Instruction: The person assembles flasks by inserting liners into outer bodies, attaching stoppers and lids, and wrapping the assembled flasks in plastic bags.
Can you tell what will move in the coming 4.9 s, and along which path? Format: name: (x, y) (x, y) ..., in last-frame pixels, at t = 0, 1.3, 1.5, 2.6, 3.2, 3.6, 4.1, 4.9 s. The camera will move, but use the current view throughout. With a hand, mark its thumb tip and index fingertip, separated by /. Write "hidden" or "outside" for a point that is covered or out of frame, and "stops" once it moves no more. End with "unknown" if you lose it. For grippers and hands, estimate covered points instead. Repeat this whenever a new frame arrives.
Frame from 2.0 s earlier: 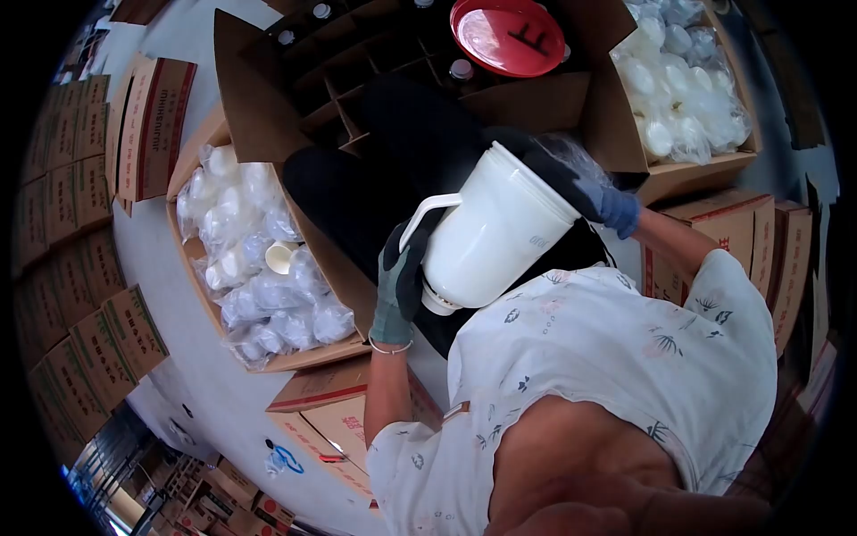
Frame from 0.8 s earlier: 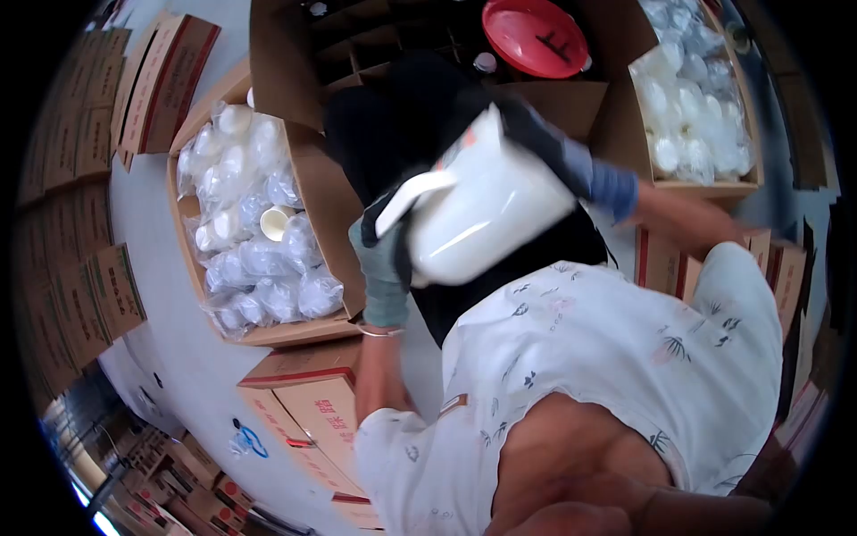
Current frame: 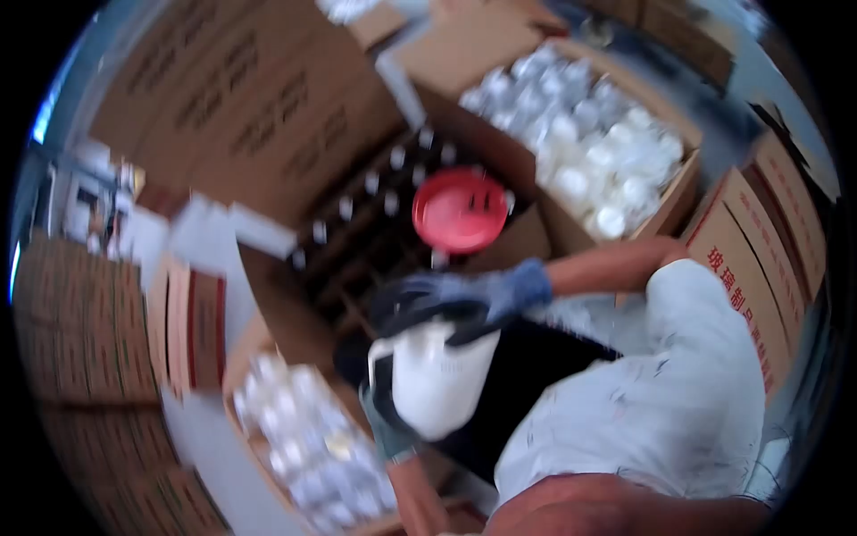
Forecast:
white flask body with handle: (439, 375) (399, 357) (387, 340) (347, 407) (412, 411) (424, 417) (418, 366) (448, 378)
white cup lid: (340, 444) (340, 444) (340, 444) (340, 444) (340, 444) (340, 444) (340, 444) (308, 443)
round white base cap with black center: (431, 322) (390, 302) (407, 282) (298, 373) (388, 382) (413, 391) (374, 320) (414, 347)
black two-pronged key tool: (479, 204) (479, 204) (479, 204) (473, 202) (362, 361) (395, 396) (388, 261) (467, 197)
left hand: (382, 358)/(387, 340) (358, 363)/(361, 352) (335, 369)/(334, 357) (359, 447)/(355, 435) (352, 421)/(351, 415) (356, 422)/(355, 416) (384, 410)/(371, 402) (345, 409)/(341, 413)
right hand: (437, 328)/(390, 293) (414, 344)/(348, 301) (410, 315)/(375, 279) (473, 207)/(471, 204) (381, 336)/(339, 328) (401, 384)/(357, 385) (384, 254)/(379, 250) (367, 299)/(345, 274)

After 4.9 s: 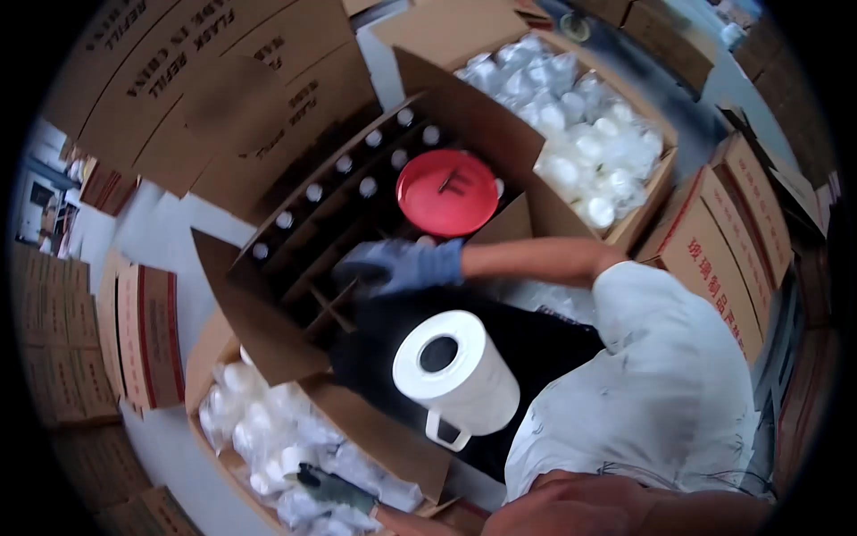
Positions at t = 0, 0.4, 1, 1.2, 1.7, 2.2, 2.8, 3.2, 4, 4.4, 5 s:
white flask body with handle: (462, 381) (462, 381) (372, 375) (345, 373) (501, 360) (482, 386) (485, 387) (485, 387) (485, 387) (485, 387) (476, 407)
white cup lid: (295, 462) (398, 289) (522, 362) (488, 329) (424, 280) (420, 356) (418, 359) (418, 359) (418, 359) (418, 359) (409, 383)
round white base cap with black center: (438, 354) (438, 354) (329, 407) (284, 424) (542, 446) hidden hidden hidden hidden hidden hidden
clear plastic bag: hidden hidden hidden hidden (235, 385) (235, 385) (231, 376) (213, 394) (356, 345) (394, 344) (447, 408)
left hand: (331, 421)/(325, 424) (419, 367)/(403, 357) (439, 383)/(412, 371) (419, 410)/(393, 400) (453, 429)/(426, 396) (373, 457)/(368, 441) (228, 389)/(232, 380) (143, 421)/(137, 381) (367, 416)/(352, 406) (425, 449)/(417, 433) (435, 452)/(417, 435)
right hand: (369, 302)/(339, 272) (404, 297)/(366, 268) (568, 391)/(554, 383) (527, 343)/(488, 301) (447, 315)/(397, 287) (387, 382)/(358, 364) (309, 349)/(304, 344) (184, 364)/(185, 355) (402, 301)/(384, 265) (486, 349)/(468, 334) (567, 387)/(544, 384)

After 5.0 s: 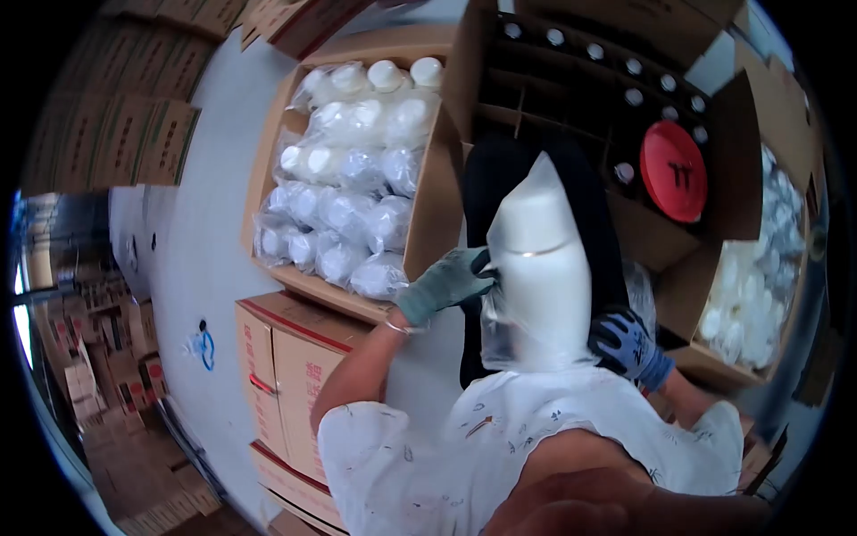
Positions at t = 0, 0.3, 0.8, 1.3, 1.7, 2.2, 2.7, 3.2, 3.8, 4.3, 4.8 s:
white flask body with handle: (545, 295) (412, 225) (305, 122) stops
white cup lid: (538, 220) (313, 194) (274, 127) (302, 120) stops
clear plastic bag: (538, 268) (399, 230) (296, 125) (306, 123) stops
white flask body with handle: (427, 86) (427, 86) (427, 86) (427, 86) (431, 78) (500, 54) (604, 261) (585, 255) (579, 246) stops
white cup lid: (426, 71) (426, 71) (426, 71) (426, 71) (423, 67) (423, 159) (590, 332) (574, 325) stops
round white base cap with black center: hidden hidden hidden hidden hidden (551, 3) (621, 195) (581, 199) (575, 189) stops
left hand: (491, 283)/(494, 256) (350, 250)/(357, 242) (305, 135)/(301, 135) (390, 83)/(387, 82) (415, 95)/(411, 97) (429, 172)/(421, 146) (513, 198)/(522, 178) (529, 176)/(550, 169) (482, 144)/(479, 115) (467, 160)/(461, 130) (456, 130)/(458, 92)
right hand: (598, 368)/(593, 346) (556, 296)/(537, 264) (466, 185)/(459, 148) (472, 183)/(461, 151) (484, 178)/(474, 140) (584, 61)/(559, 48) (625, 241)/(618, 206) (711, 189)/(710, 148) (774, 391)/(781, 381) (762, 396)/(759, 389) (769, 271)/(774, 224)

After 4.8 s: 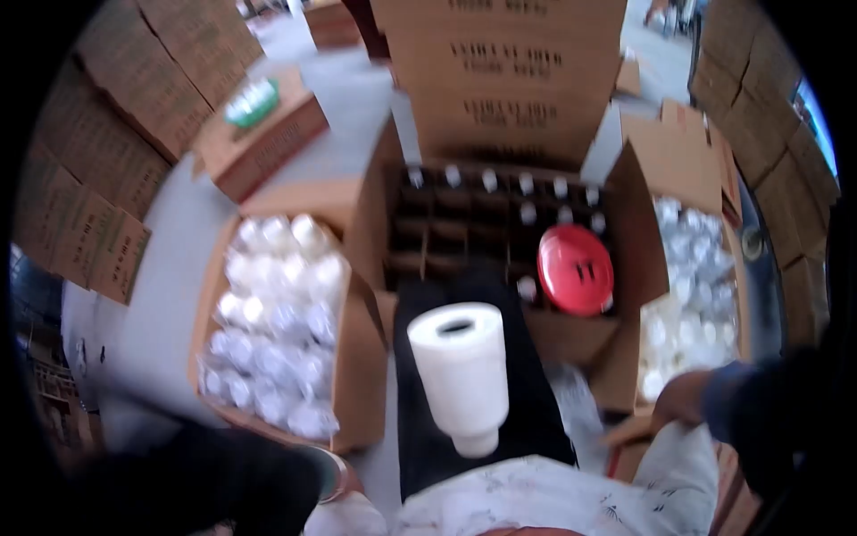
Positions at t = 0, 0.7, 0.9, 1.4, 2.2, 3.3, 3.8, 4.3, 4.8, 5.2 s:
white flask body with handle: (463, 375) (473, 391) (468, 389) (520, 401) (502, 415) (467, 419) (490, 383) (447, 405) (423, 313) (416, 269)
white cup lid: (475, 442) (474, 451) (474, 454) (446, 443) (439, 464) hidden (467, 460) (462, 432) (456, 404) (523, 312)
round white base cap with black center: (454, 327) (470, 341) (466, 332) (561, 368) (549, 371) (484, 383) (513, 329) (526, 329) (597, 284) (591, 284)
left hand: (337, 301)/(339, 268) (419, 348)/(427, 326) (431, 347)/(427, 314) (480, 389)/(483, 365) (459, 404)/(478, 387) (460, 385)/(472, 369) (467, 379)/(475, 361) (474, 366)/(480, 350) (416, 377)/(441, 358) (485, 348)/(459, 314)
right hand: (626, 340)/(614, 301) (495, 365)/(476, 342) (495, 360)/(478, 331) (580, 402)/(573, 377) (553, 437)/(537, 361) (509, 449)/(484, 409) (537, 366)/(530, 332) (608, 316)/(570, 317) (570, 284)/(592, 262) (504, 351)/(537, 286)

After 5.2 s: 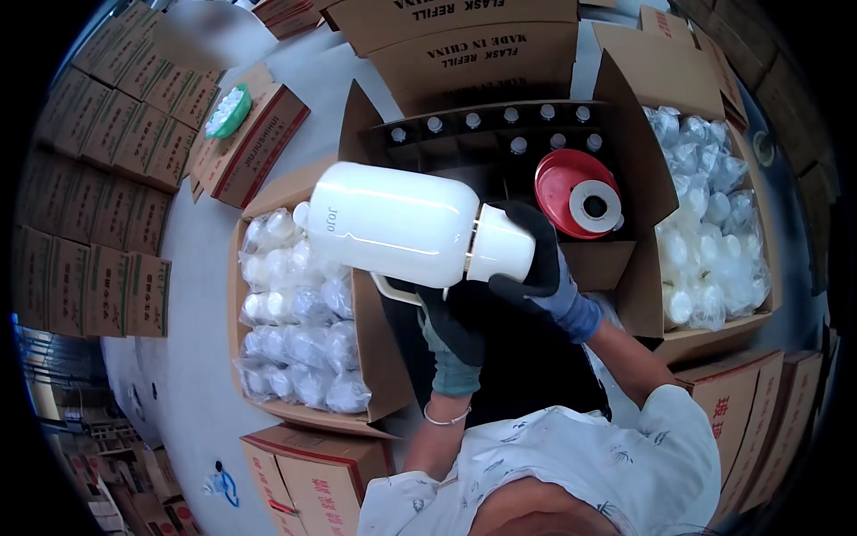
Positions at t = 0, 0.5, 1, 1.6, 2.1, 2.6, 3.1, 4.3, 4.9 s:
white flask body with handle: (395, 225) (403, 236) (503, 346) (508, 308) (461, 323) (472, 338) (472, 338) (419, 350) (432, 329)
white cup lid: (502, 247) (524, 252) (562, 205) (589, 169) stops
silver glass flask liner: (531, 225) (531, 225) (531, 225) (530, 225) (523, 208) (449, 177) (383, 242) (426, 316) (453, 285)
left hand: (476, 291)/(441, 261) (427, 295)/(410, 272) (465, 340)/(455, 305) (458, 291)/(459, 257) (431, 318)/(445, 297) (413, 234)/(387, 197) (345, 238)/(344, 211) (403, 346)/(400, 321) (416, 348)/(417, 330)
right hand: (490, 292)/(508, 217) (526, 282)/(516, 248) (525, 185)/(525, 155) (523, 241)/(520, 209) (511, 225)/(509, 200) (482, 177)/(498, 140) (449, 296)/(447, 233) (432, 385)/(379, 292) (430, 347)/(405, 246)

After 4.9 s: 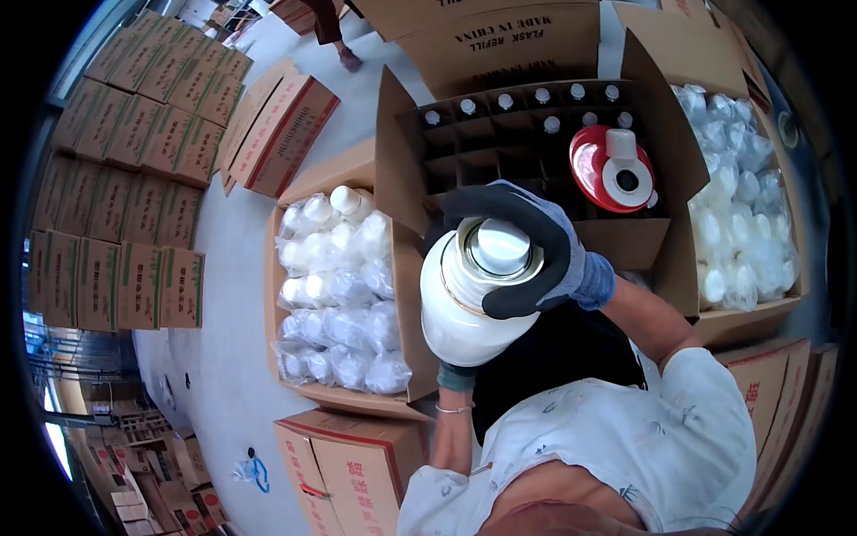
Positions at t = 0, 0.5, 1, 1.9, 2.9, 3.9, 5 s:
white flask body with handle: (478, 297) (514, 298) (525, 301) (515, 321) (515, 321) (522, 338) (554, 354)
round white base cap with black center: (627, 181) (627, 181) (623, 184) (558, 166) (461, 200) (517, 281) (615, 319)
silver glass flask liner: (498, 252) (503, 272) (509, 268) (506, 286) (506, 286) hidden hidden
left hand: (459, 321)/(459, 304) (493, 279)/(498, 257) (518, 278)/(515, 249) (483, 220)/(480, 186) (435, 214)/(466, 186) (511, 306)/(512, 271) (517, 329)/(521, 308)
right hand: (483, 302)/(458, 202) (572, 309)/(561, 278) (603, 146)/(625, 117) (582, 180)/(579, 143) (495, 222)/(472, 173) (502, 258)/(487, 246) (595, 302)/(569, 268)

